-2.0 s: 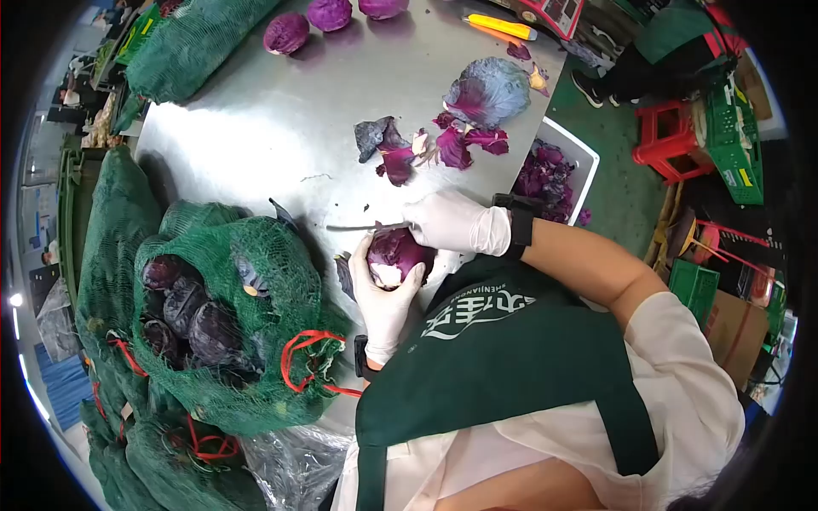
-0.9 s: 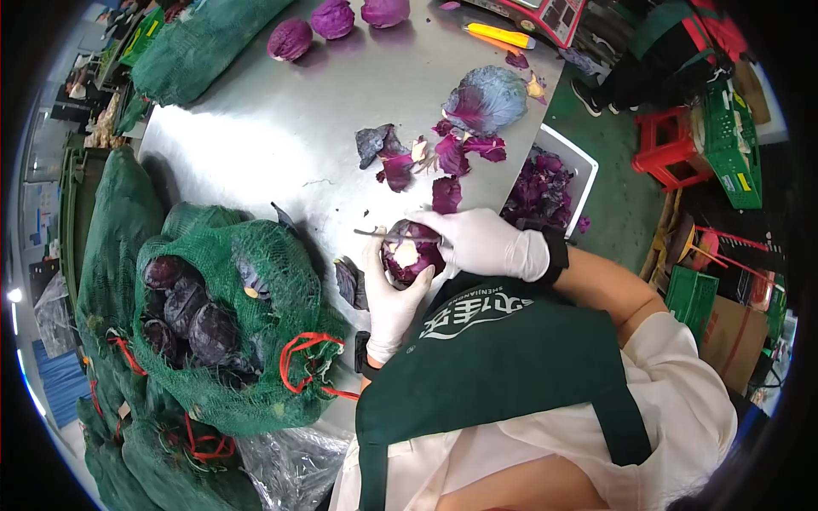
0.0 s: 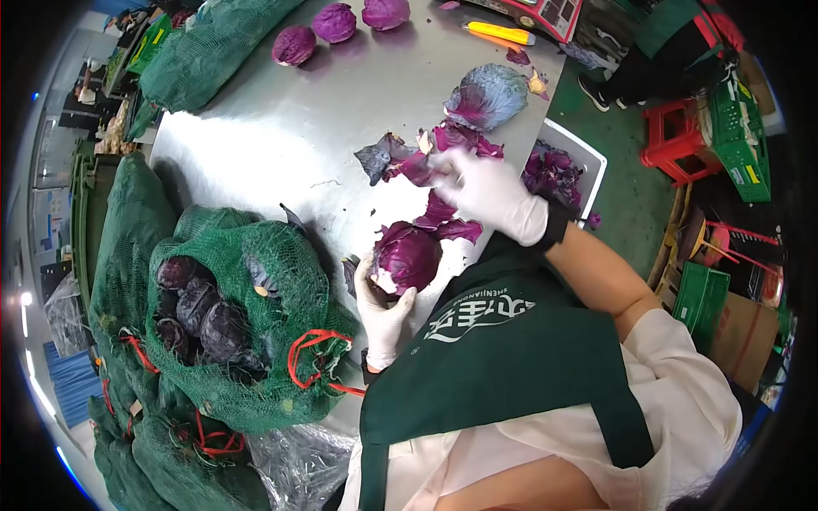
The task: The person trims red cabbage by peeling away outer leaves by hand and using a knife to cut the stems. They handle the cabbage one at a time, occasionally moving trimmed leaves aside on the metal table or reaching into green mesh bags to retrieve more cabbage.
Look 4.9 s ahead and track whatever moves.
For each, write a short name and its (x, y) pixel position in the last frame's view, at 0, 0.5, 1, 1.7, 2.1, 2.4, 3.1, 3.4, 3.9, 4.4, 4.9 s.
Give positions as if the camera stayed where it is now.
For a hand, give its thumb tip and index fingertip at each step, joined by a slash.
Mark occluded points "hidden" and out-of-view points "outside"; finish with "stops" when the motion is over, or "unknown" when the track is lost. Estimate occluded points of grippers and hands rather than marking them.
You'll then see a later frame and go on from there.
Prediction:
curved knife: (428, 172) (430, 198) (401, 204) (394, 221) (414, 190) (417, 221) (431, 166) (384, 217) (380, 234) (450, 193) (449, 175)
red cabbage: (406, 258) (409, 253) (421, 257) (414, 254) (413, 263) (423, 263) (356, 262) (373, 262) (401, 271) (402, 261) (371, 237)
left hand: (416, 290)/(372, 254) (419, 283)/(380, 247) (445, 272)/(389, 235) (433, 272)/(395, 232) (429, 283)/(386, 250) (443, 282)/(405, 248) (336, 285)/(313, 252) (390, 292)/(328, 248) (425, 305)/(376, 252) (417, 297)/(362, 244) (329, 266)/(333, 222)
right hand: (439, 188)/(444, 164) (439, 216)/(434, 202) (420, 231)/(412, 211) (425, 221)/(425, 214) (416, 214)/(418, 188) (446, 243)/(443, 226) (442, 195)/(448, 171) (383, 256)/(394, 225) (412, 251)/(409, 217) (444, 227)/(442, 196) (465, 213)/(477, 207)

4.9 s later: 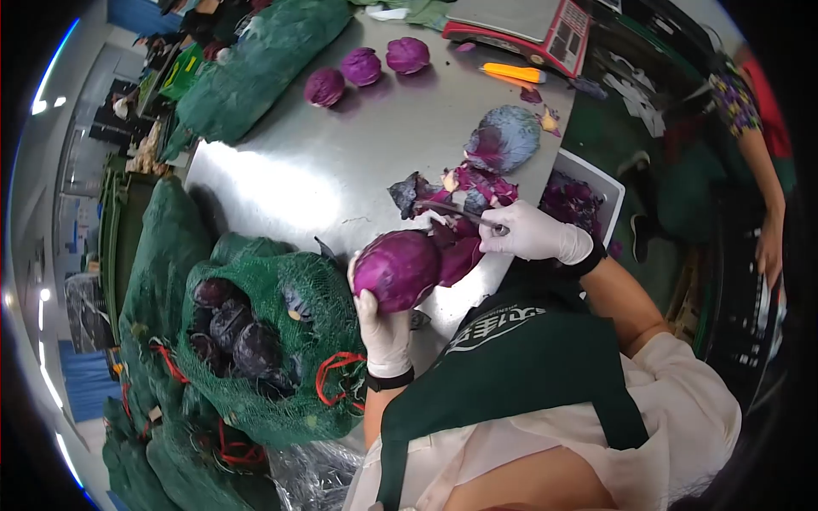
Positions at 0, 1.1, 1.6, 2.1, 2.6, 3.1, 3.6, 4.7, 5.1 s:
curved knife: (465, 215) (431, 193) (447, 202) (491, 157) (527, 205) (428, 245) (517, 208) (418, 231) (421, 251)
red cabbage: (396, 270) (363, 255) (384, 272) (385, 257) (333, 254) (381, 259) (363, 257) (419, 269) (419, 268)
left hand: (359, 294)/(364, 256) (314, 284)/(340, 240) (398, 278)/(378, 249) (376, 283)/(396, 240) (309, 289)/(329, 240) (365, 301)/(364, 252) (322, 287)/(354, 241) (446, 291)/(385, 256) (441, 288)/(396, 259)
right hand: (480, 249)/(490, 243) (425, 229)/(417, 213) (450, 232)/(454, 230) (483, 210)/(482, 219) (515, 224)/(521, 209) (412, 272)/(419, 254) (508, 239)/(506, 216) (437, 266)/(436, 248) (439, 277)/(442, 258)

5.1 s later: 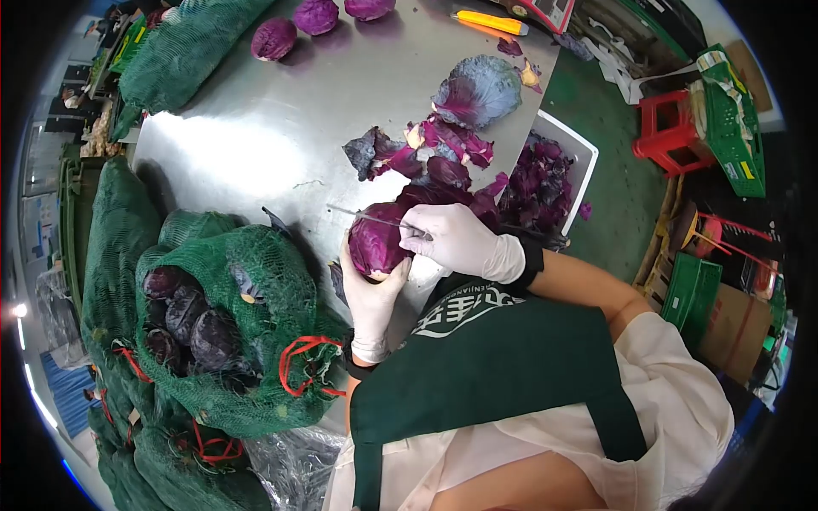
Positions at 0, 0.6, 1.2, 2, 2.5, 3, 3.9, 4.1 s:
curved knife: (383, 221) (411, 160) (401, 220) (376, 193) (416, 121) (369, 250) (463, 244) (433, 169)
red cabbage: (382, 239) (379, 241) (389, 241) (394, 232) (370, 283) (388, 297) (341, 269) (332, 269)
pile of purple cabbage leaves: (428, 162) (428, 162) (428, 162) (428, 162) (431, 172) (449, 162) stops
left hand: (408, 262)/(354, 229) (377, 259)/(372, 248) (414, 259)/(358, 226) (430, 252)/(376, 226) (407, 305)/(337, 265) (417, 320)/(352, 285) (332, 318)/(312, 257) (309, 323)/(310, 254)
right hand: (406, 250)/(408, 228) (424, 201)/(418, 175) (431, 232)/(403, 198) (402, 193)/(392, 184) (432, 149)/(428, 110) (410, 252)/(387, 237) (466, 277)/(475, 250) (436, 218)/(441, 200)

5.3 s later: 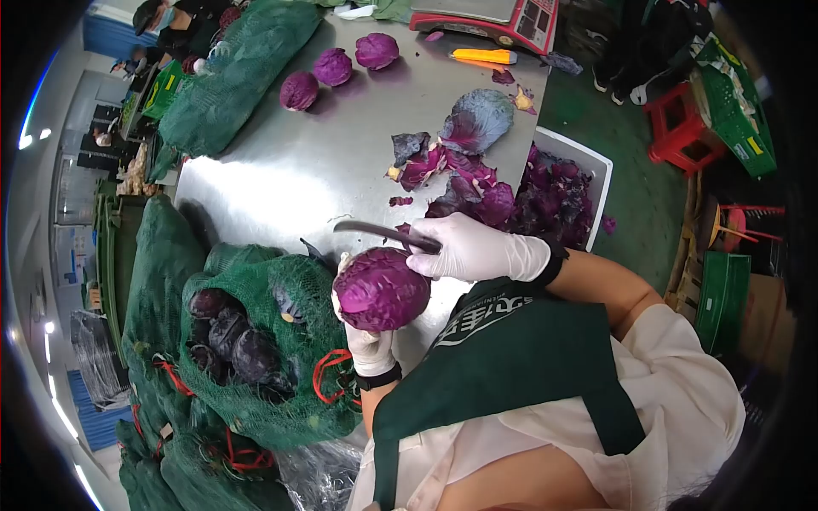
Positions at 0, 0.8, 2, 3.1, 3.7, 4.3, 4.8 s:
curved knife: (394, 235) (421, 222) (416, 228) (391, 312) (416, 176) (475, 137) (462, 108)
red cabbage: (381, 289) (366, 296) (380, 285) (405, 305) (417, 318) (402, 267) (357, 84)
left hand: (374, 331)/(344, 270) (317, 315)/(343, 248) (332, 286)/(356, 243) (367, 317)/(388, 272) (413, 369)/(421, 278) (403, 278)/(392, 234) (424, 227)/(374, 176)
right hand: (410, 260)/(422, 254) (409, 224)/(415, 216) (417, 260)/(417, 246) (424, 309)/(409, 277) (445, 201)/(439, 184) (500, 158)/(497, 150) (481, 123)/(454, 100)

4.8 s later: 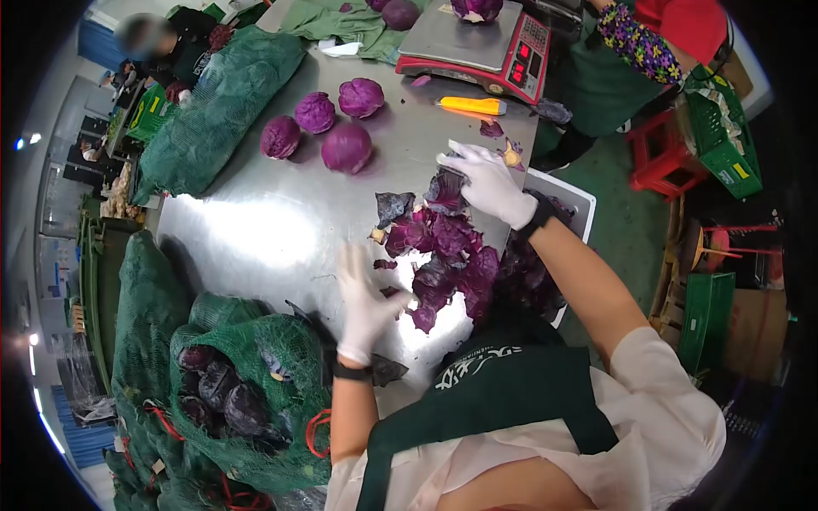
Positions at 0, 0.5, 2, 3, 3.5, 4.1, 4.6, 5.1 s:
curved knife: (450, 170) (447, 227) (419, 317) (405, 322) (412, 337) (454, 229) (391, 361) (378, 352)
dark red cabbage: (245, 409) (245, 409) (399, 347) (394, 349) (416, 349) (387, 363) (392, 371) (405, 365)
large blue-green cabbage leaf: (458, 183) (499, 186) hidden (547, 236) stops
pile of purple cabbage leaves: (440, 252) (500, 259) (517, 279) stops
oval purple-gray cabbage leaf: hidden hidden hidden hidden (398, 301) (401, 188) stops
left hand: (410, 297)/(359, 245) (498, 286)/(464, 234) (421, 365)/(368, 337) (423, 362)/(358, 348) (442, 359)/(385, 334) (408, 381)/(353, 350) (417, 383)/(360, 358) (427, 378)/(376, 353)
right hand: (469, 186)/(441, 162) (475, 232)/(464, 232) (444, 330)/(440, 317) (426, 338)/(403, 314) (447, 346)/(425, 316) (478, 250)/(470, 224) (418, 365)/(388, 344) (422, 329)/(398, 318)

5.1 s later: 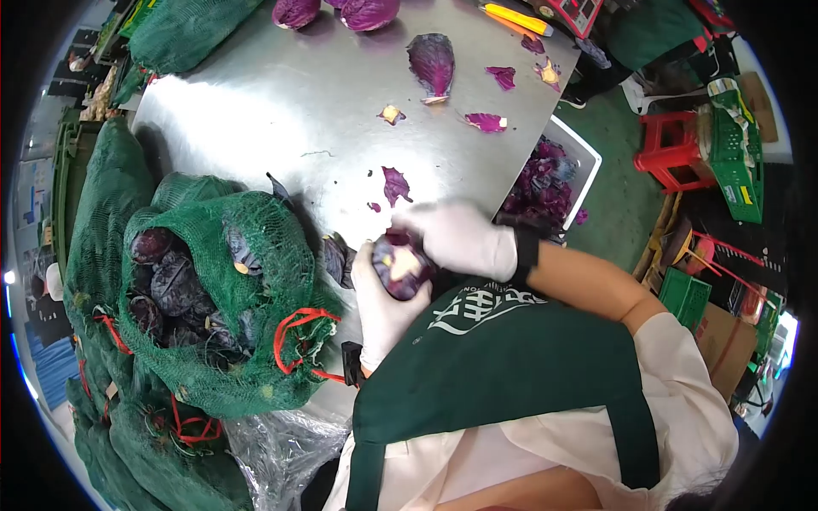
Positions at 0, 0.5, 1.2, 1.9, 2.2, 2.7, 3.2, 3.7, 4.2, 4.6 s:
curved knife: (374, 242) (360, 229) (397, 211) (397, 246) (419, 211) (427, 193) (372, 220) (403, 182) (376, 231) (385, 177)
dark red cabbage: (403, 264) (395, 274) (400, 259) (400, 255) (399, 254) (393, 259) (381, 270) (382, 272) (380, 261) (399, 266)
left hand: (426, 285)/(371, 244) (408, 302)/(364, 250) (419, 286)/(370, 243) (426, 275)/(368, 240) (425, 271)/(363, 244) (414, 286)/(357, 248) (404, 311)/(343, 257) (405, 288)/(344, 256) (397, 273)/(345, 238) (427, 290)/(370, 236)
right hand: (431, 223)/(402, 206) (392, 243)/(389, 230) (412, 252)/(406, 222) (438, 256)/(407, 210) (430, 230)/(417, 192) (434, 196)/(437, 187) (388, 246)/(389, 232) (411, 204)/(410, 188) (407, 238)/(398, 227) (412, 200)/(417, 191)

